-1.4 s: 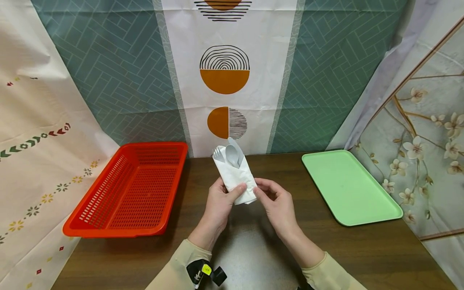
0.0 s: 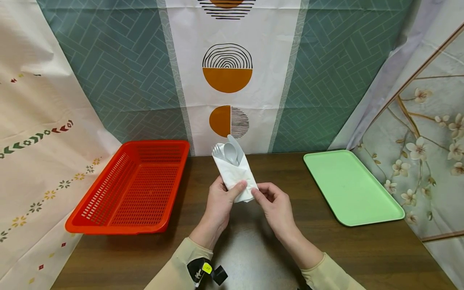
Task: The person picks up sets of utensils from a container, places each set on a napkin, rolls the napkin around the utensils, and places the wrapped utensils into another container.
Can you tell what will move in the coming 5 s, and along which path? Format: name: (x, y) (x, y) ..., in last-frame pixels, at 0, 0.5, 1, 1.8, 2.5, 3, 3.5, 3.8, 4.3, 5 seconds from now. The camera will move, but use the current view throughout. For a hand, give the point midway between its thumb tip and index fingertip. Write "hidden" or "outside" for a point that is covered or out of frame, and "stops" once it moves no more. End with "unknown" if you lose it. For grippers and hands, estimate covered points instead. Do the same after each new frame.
cutlery set wrapped in white napkin: (235, 170) (234, 170) (223, 170) (195, 168) (168, 164) (153, 167) (153, 180) (155, 187) (158, 189) (159, 192)
left hand: (241, 179) (240, 179) (227, 180) (197, 176) (169, 172) (153, 175) (150, 188) (152, 195) stops
right hand: (250, 190) (249, 192) (241, 197) (220, 202) (182, 222) (161, 237) (160, 236) (161, 233) stops

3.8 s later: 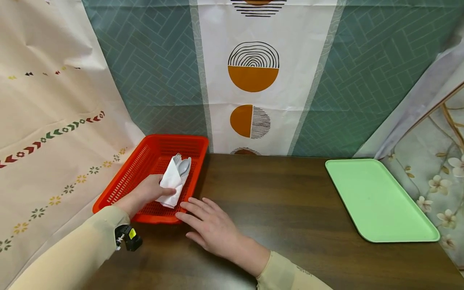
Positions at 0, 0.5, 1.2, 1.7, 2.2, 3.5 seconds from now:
left hand: (171, 188) (173, 191) (170, 189) (168, 191) (169, 197) (170, 199)

